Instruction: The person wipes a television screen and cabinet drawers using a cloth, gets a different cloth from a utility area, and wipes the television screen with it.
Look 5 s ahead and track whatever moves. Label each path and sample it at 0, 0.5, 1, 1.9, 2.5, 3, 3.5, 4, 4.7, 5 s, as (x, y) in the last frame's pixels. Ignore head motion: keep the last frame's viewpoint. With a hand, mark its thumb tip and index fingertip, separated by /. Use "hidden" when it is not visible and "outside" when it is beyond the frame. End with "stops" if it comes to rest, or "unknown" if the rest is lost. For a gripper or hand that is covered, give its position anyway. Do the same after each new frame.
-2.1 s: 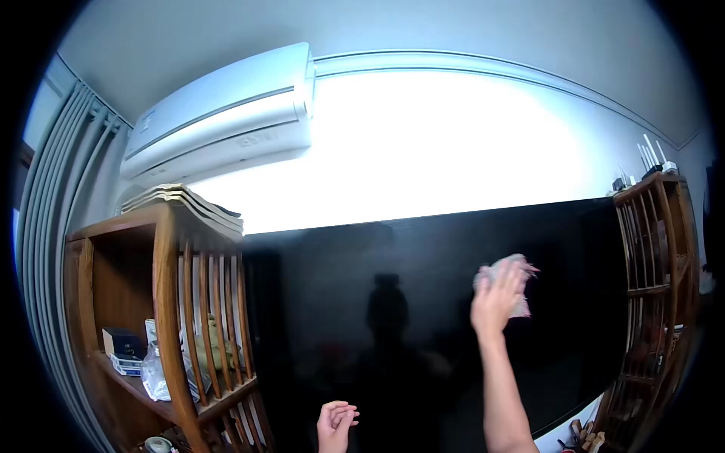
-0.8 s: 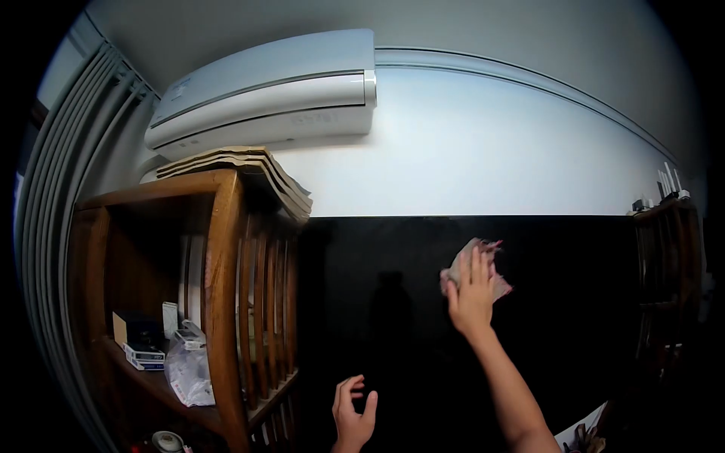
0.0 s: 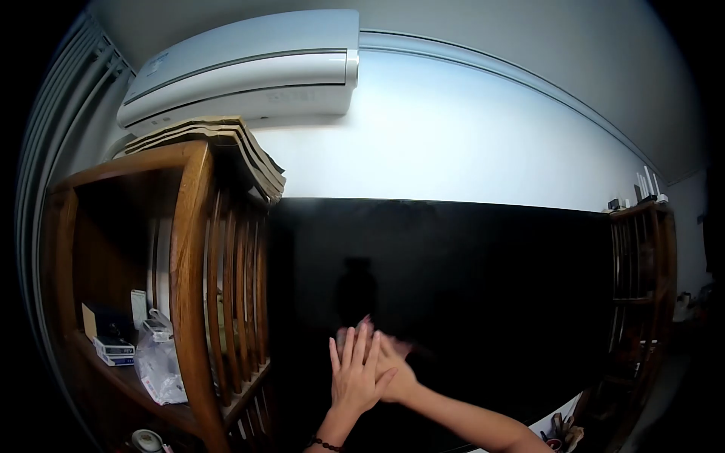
grey cloth with pink trim: (374, 342) (494, 344) (435, 350) (588, 289) (597, 258) (572, 251) (544, 248) (586, 241) (558, 342) (560, 362)
left hand: (395, 368)/(373, 335) (389, 417)/(365, 388) (395, 432)/(369, 402) (553, 377)/(528, 363) (567, 355)/(547, 337) (579, 338)/(560, 319) (562, 339)/(539, 322) unknown
right hand: (358, 373)/(353, 341) (471, 345)/(494, 325) (413, 355)/(427, 329) (579, 290)/(583, 278) (588, 249)/(597, 241) (565, 253)/(572, 232) (533, 257)/(541, 231) (577, 237)/(586, 221) (551, 351)/(554, 331) (548, 369)/(557, 351)

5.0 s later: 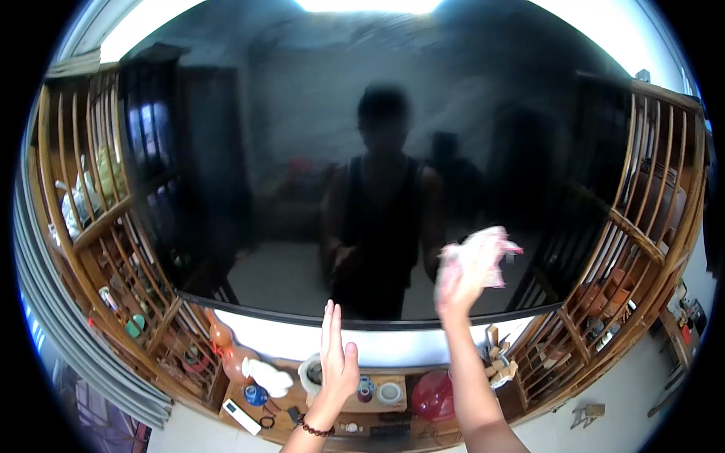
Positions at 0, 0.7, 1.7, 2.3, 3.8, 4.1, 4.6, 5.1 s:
grey cloth with pink trim: (476, 260) (161, 432) hidden hidden hidden hidden hidden hidden
left hand: (351, 339)/(335, 307) (170, 439)/(180, 428) unknown
right hand: (450, 259)/(476, 237) (180, 410)/(168, 410) unknown

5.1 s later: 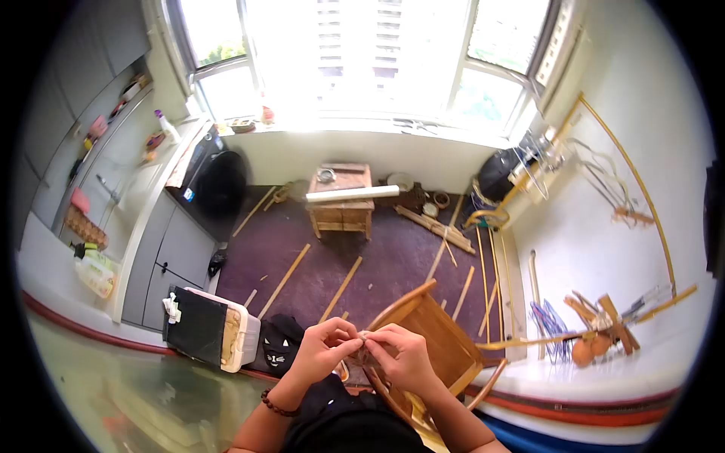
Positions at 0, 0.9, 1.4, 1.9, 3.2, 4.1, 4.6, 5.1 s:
grey cloth with pink trim: (362, 349) (191, 228) (179, 170) (155, 167) (137, 170) (137, 170) hidden hidden
pink towel: (79, 202) (79, 202) (79, 202) (79, 202) (79, 195) (102, 211) (143, 230) (226, 279)
left hand: (358, 342)/(356, 335) (198, 235)/(201, 231) (173, 181)/(174, 185) (147, 177)/(146, 175) (86, 203)/(85, 211) (95, 197)/(91, 210) (136, 230)/(137, 237) (228, 279)/(243, 290)
right hand: (369, 342)/(366, 334) (194, 206)/(194, 209) (186, 156)/(184, 157) (162, 155)/(159, 155) (78, 193)/(78, 195) (112, 208)/(112, 215) (144, 215)/(144, 233) (209, 277)/(212, 292)

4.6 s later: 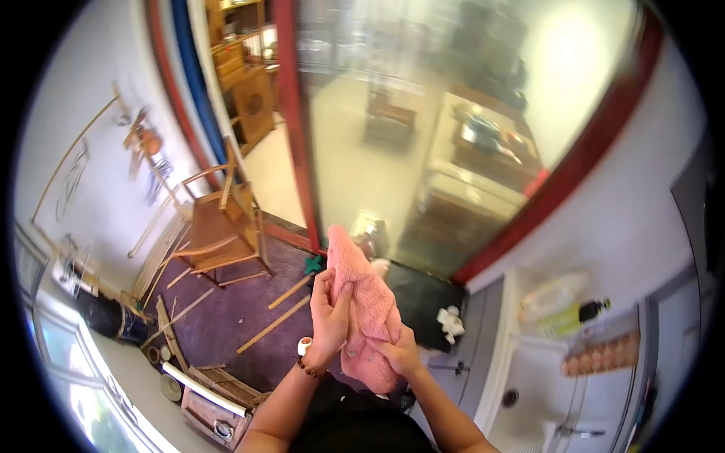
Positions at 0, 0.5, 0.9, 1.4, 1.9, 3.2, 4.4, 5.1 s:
pink towel: (365, 311) (246, 233) (245, 170) (246, 101) (306, 85) (301, 32) outside outside
left hand: (352, 285)/(344, 271) (231, 215)/(230, 213) (238, 167)/(237, 166) (242, 95)/(238, 93) (302, 85)/(303, 81) (300, 32)/(300, 29) (254, 26)/(252, 31) (247, 34)/(248, 37)
right hand: (369, 341)/(373, 316) (257, 233)/(263, 223) (243, 155)/(247, 154) (263, 97)/(271, 88) (284, 94)/(295, 92) (303, 43)/(302, 43) outside outside

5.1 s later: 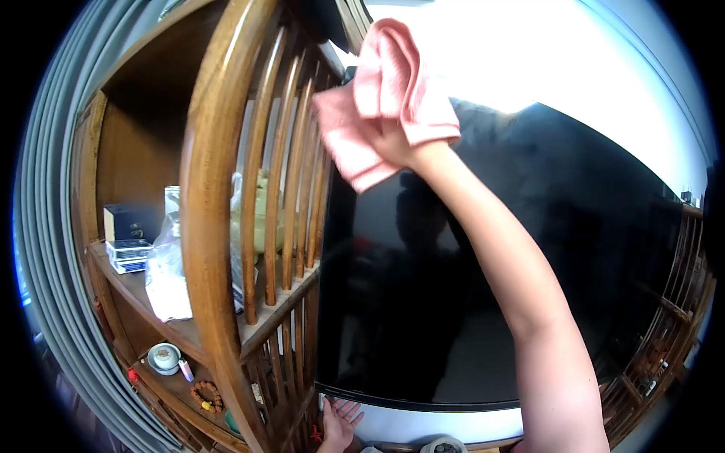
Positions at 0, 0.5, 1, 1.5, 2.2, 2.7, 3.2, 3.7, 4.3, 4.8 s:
pink towel: (385, 108) (449, 104) (428, 139) (605, 175) (557, 153) (531, 160) (630, 204) (670, 227) (657, 240) (649, 243)
left hand: (327, 399)/(345, 401) (338, 385)/(350, 384) (375, 305)/(364, 282) (442, 190)/(417, 158) (464, 169)/(444, 136) (465, 164)/(447, 129) (600, 140)/(585, 115) (640, 154)/(615, 150) stops
right hand: (364, 123)/(373, 72) (437, 88)/(436, 68) (377, 150)/(392, 102) (579, 146)/(602, 133) (532, 138)/(552, 111) (488, 152)/(518, 117) (614, 192)/(635, 171) (656, 215)/(673, 206) (649, 236)/(657, 218) (637, 237)/(650, 220)

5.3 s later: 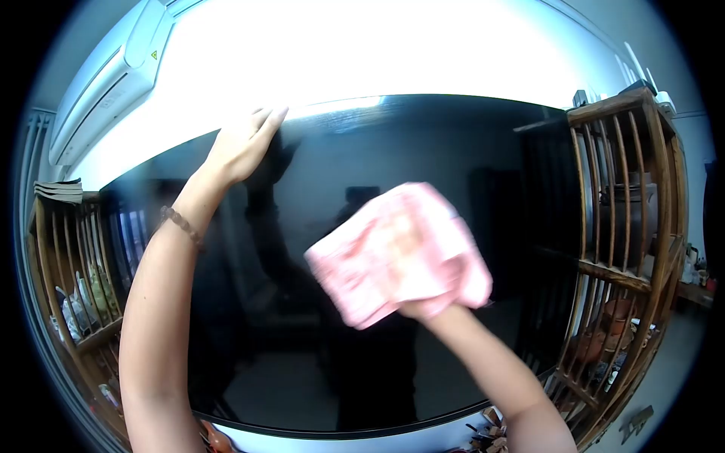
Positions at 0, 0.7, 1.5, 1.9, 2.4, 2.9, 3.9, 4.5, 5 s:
pink towel: (399, 256) (455, 290) (535, 309) (307, 285) (212, 296) (222, 239) (148, 313) (141, 322) (126, 339)
left hand: (280, 109)/(272, 117) (275, 116)/(277, 107) (240, 126)/(239, 121) (141, 181)/(145, 165) (107, 304)/(117, 281) (111, 341)/(123, 319) (119, 352)/(129, 334) (135, 374)/(141, 366) (155, 394)/(158, 387)
right hand: (377, 260)/(386, 220) (418, 302)/(435, 272) (510, 300)/(535, 285) (280, 303)/(282, 264) (203, 318)/(195, 283) (214, 242)/(207, 206) (147, 325)/(137, 297) (144, 355)/(130, 335) (125, 351)/(113, 336)

